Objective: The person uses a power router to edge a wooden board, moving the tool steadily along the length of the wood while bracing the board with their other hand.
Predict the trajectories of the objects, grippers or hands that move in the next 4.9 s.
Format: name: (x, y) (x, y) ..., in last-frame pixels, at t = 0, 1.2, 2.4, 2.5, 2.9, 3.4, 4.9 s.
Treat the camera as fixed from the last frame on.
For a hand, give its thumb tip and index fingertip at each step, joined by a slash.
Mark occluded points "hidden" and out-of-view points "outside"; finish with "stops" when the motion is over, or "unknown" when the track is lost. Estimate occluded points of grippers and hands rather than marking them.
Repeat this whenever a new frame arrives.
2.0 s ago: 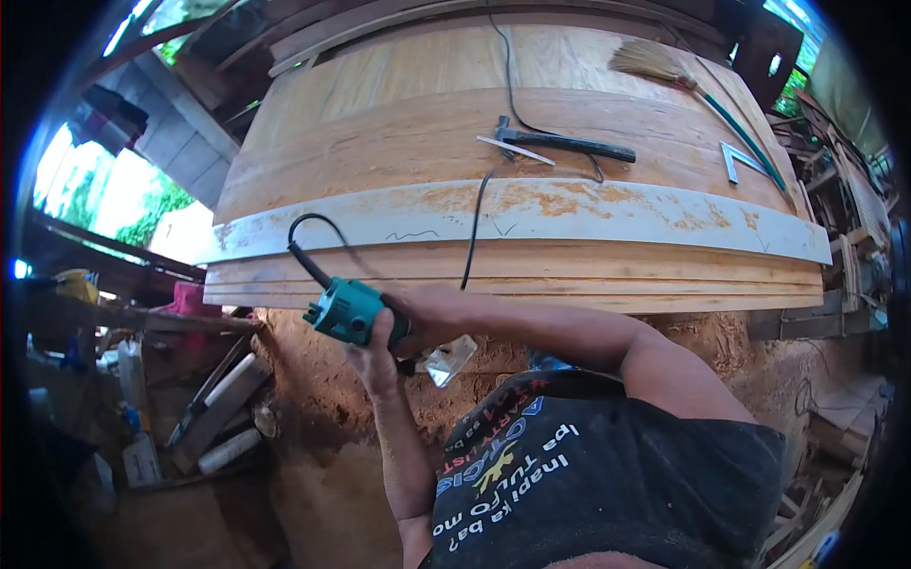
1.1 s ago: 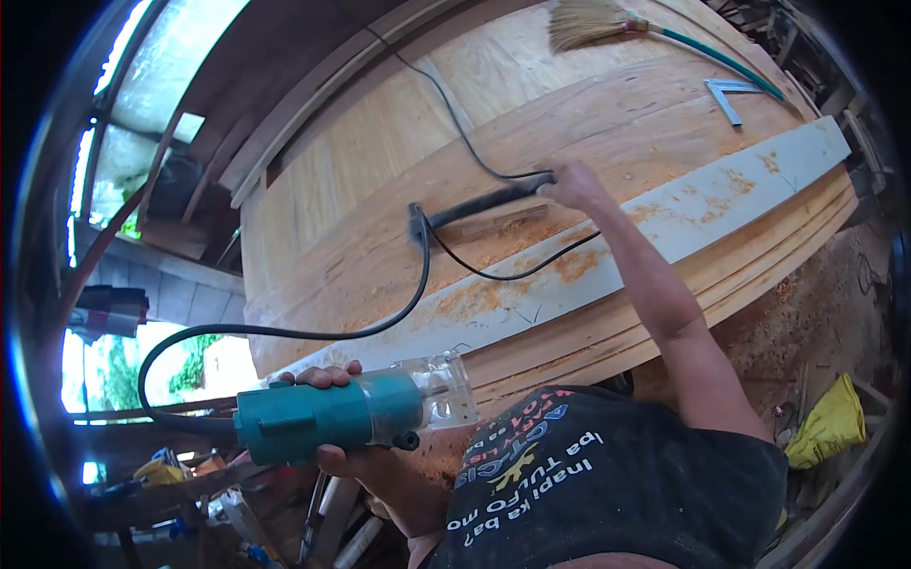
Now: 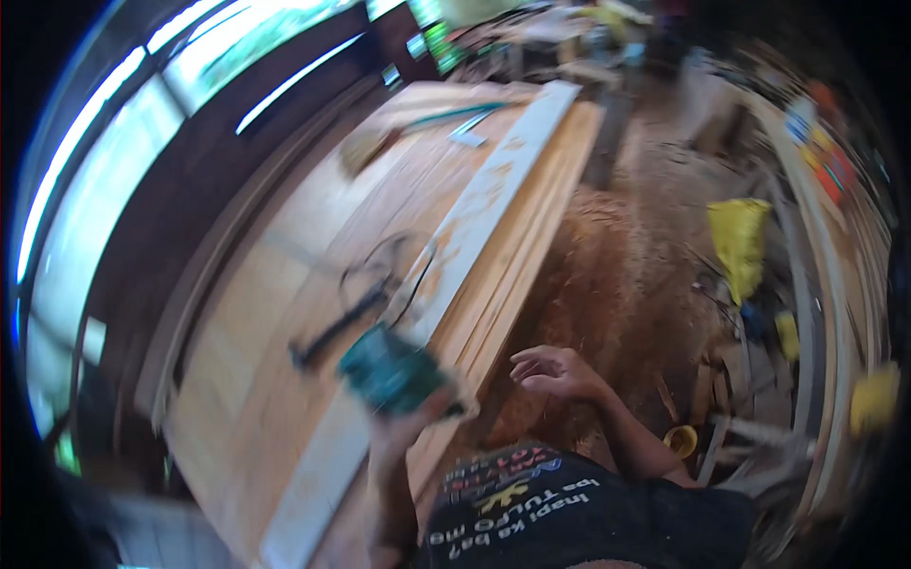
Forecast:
teal power router: (394, 374) (396, 491) (394, 512) (403, 509) (411, 513) (392, 544) outside
left hand: (395, 392)/(398, 349) (303, 514)/(285, 500) (267, 542)/(268, 523) (259, 551)/(255, 536) (275, 564)/(259, 551) (270, 565)/(256, 552) outside
right hand: (524, 386)/(512, 364) (387, 508)/(391, 488) (377, 527)/(396, 496) (384, 522)/(406, 492) (385, 517)/(405, 491) (367, 545)/(389, 527) outside

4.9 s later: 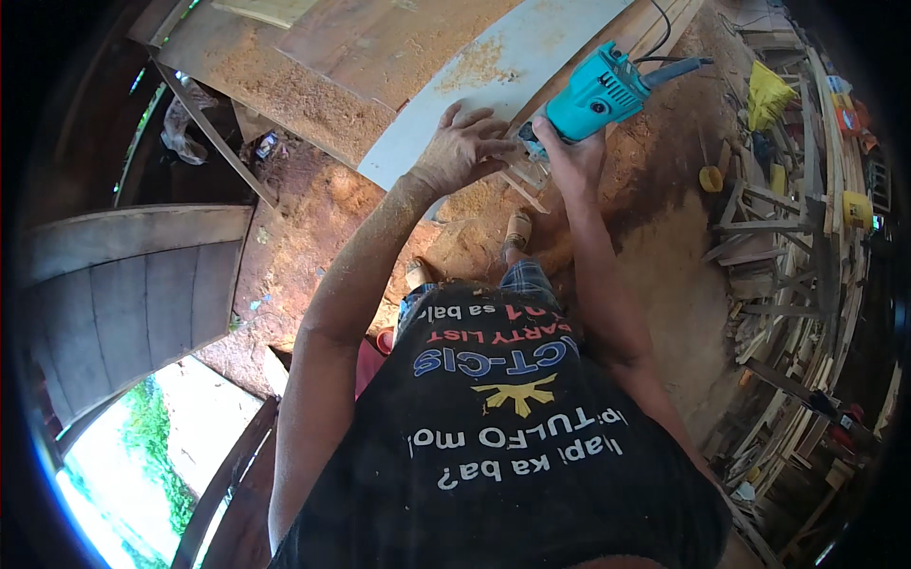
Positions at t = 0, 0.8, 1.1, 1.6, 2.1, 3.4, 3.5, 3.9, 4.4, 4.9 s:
teal power router: (588, 102) (588, 118) (592, 104) (586, 108) (577, 125) (636, 90) (639, 92) (632, 98) (657, 108) (667, 124)
left hand: (499, 163)/(512, 140) (619, 71)/(620, 54) (612, 55)/(608, 50) (611, 56)/(607, 51) (492, 166)/(501, 146) (320, 270)/(314, 263) (327, 284)/(322, 278) (340, 303)/(334, 296) (287, 256)/(284, 245) (314, 222)/(312, 211)
right hand: (535, 116)/(564, 100) (536, 124)/(565, 112) (539, 114)/(567, 102) (532, 116)/(566, 103) (522, 132)/(566, 117) (600, 96)/(613, 88) (601, 97)/(613, 89) (592, 104)/(602, 97) (616, 109)/(627, 102) (628, 125)/(638, 117)

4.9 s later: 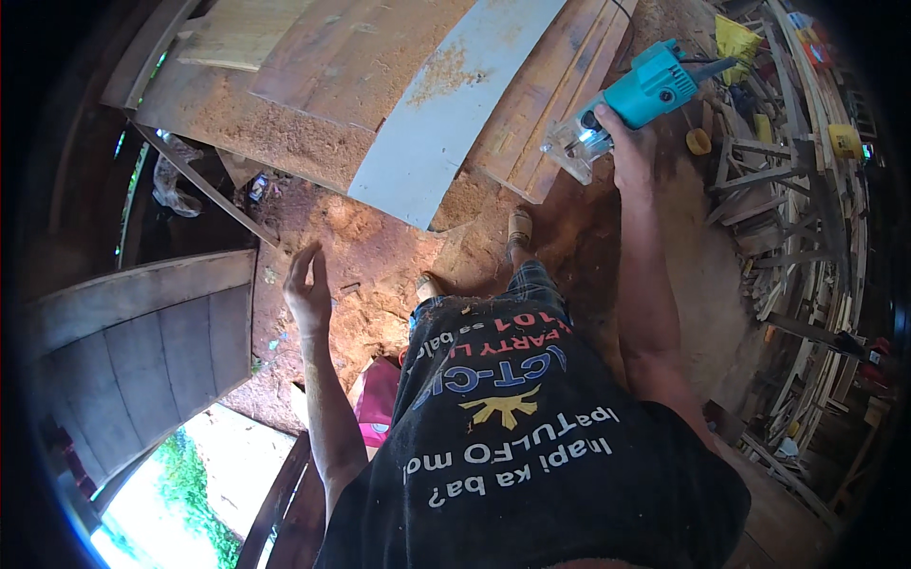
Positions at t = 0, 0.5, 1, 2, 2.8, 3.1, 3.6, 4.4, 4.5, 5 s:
teal power router: (639, 94) (632, 137) (565, 104) (645, 163) (644, 158) (594, 127) (539, 108) (508, 134) stops
left hand: (316, 252)/(313, 241) (345, 251)/(344, 240) (450, 174)/(453, 159) (384, 295)/(384, 287) (440, 283)/(438, 269) (432, 237)/(431, 218) (470, 188)/(477, 164) (463, 186)/(464, 167) (465, 185)/(466, 165) (469, 176)/(476, 153)
right hand: (602, 103)/(610, 93) (592, 147)/(601, 133) (519, 131)/(539, 111) (599, 179)/(614, 159) (605, 177)/(617, 157) (548, 151)/(562, 131) (489, 138)/(525, 122) (472, 157)/(516, 129) unknown

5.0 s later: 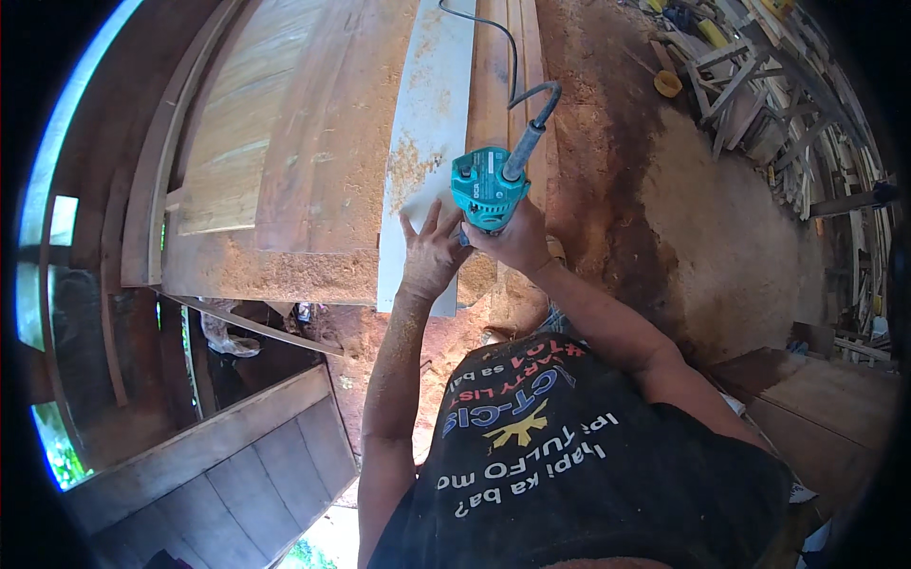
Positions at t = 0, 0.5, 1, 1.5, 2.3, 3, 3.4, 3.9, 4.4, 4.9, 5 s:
teal power router: (488, 191) (495, 164) (499, 145) (498, 134) (502, 114) (502, 101) (502, 91) (502, 83) (500, 76) (502, 69) (501, 66)
left hand: (473, 246)/(470, 223) (475, 222)/(473, 202) (477, 208)/(475, 187) (479, 200)/(472, 186) (481, 182)/(474, 158) (484, 168)/(475, 143) (484, 158)/(476, 138) (483, 149)/(478, 131) (482, 139)/(478, 123) (484, 128)/(481, 118) (484, 125)/(481, 117)
right hand: (465, 223)/(493, 179) (468, 200)/(497, 156) (469, 185)/(498, 145) (471, 171)/(496, 139) (471, 155)/(500, 121) unknown

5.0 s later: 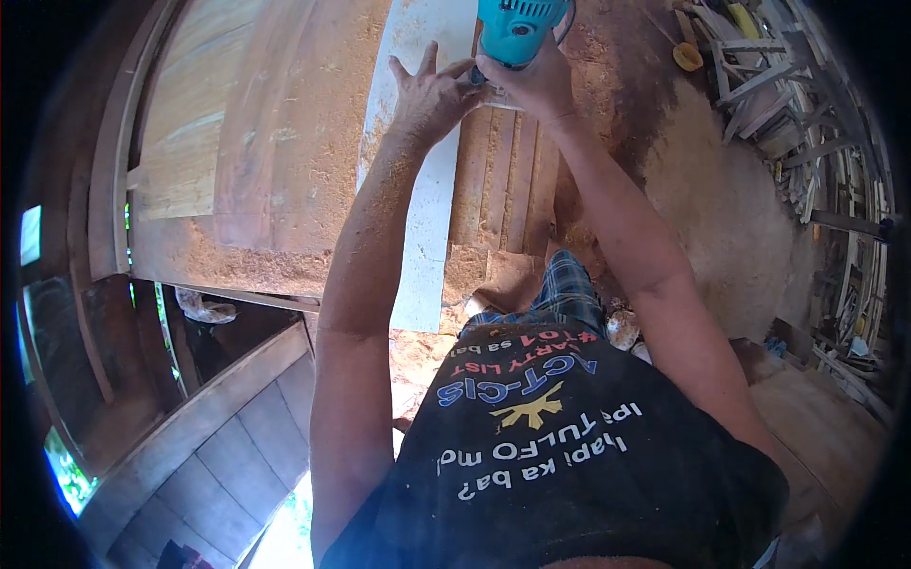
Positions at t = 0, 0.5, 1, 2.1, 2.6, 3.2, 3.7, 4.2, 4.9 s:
teal power router: (515, 26) (517, 17) (517, 6) outside outside outside outside outside outside
right hand: (475, 59)/(510, 23) (484, 42)/(516, 10) (484, 27)/(522, 4) (482, 12)/(490, 2) (479, 21)/outside (478, 23)/outside (481, 18)/outside (483, 11)/outside outside

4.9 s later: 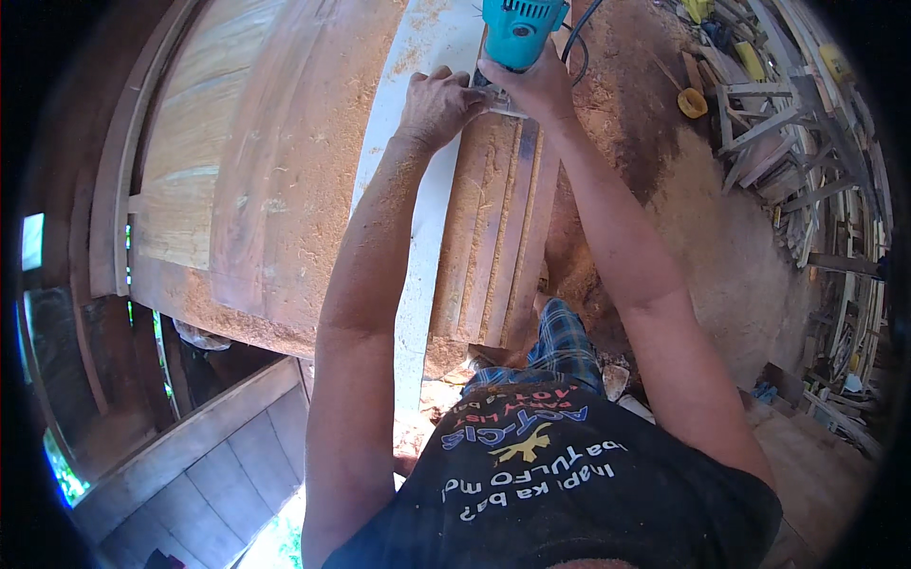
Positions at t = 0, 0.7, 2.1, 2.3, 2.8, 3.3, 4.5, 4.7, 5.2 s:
teal power router: (520, 28) (520, 19) (502, 28) (520, 17) (524, 10) outside outside outside outside
left hand: (485, 103)/(484, 100) (485, 91)/(482, 83) (485, 91)/(478, 91) (489, 83)/(485, 84) (494, 78)/(479, 76) (495, 67)/(486, 65) (500, 53)/(488, 49) (497, 51)/(489, 47) (497, 41)/(490, 41)
right hand: (480, 65)/(521, 38) (477, 48)/(515, 20) (478, 54)/(517, 42) (485, 43)/(522, 32) (487, 42)/(523, 22) (490, 28)/(527, 19) (492, 13)/(527, 6) (492, 11)/(527, 4) (495, 6)/outside

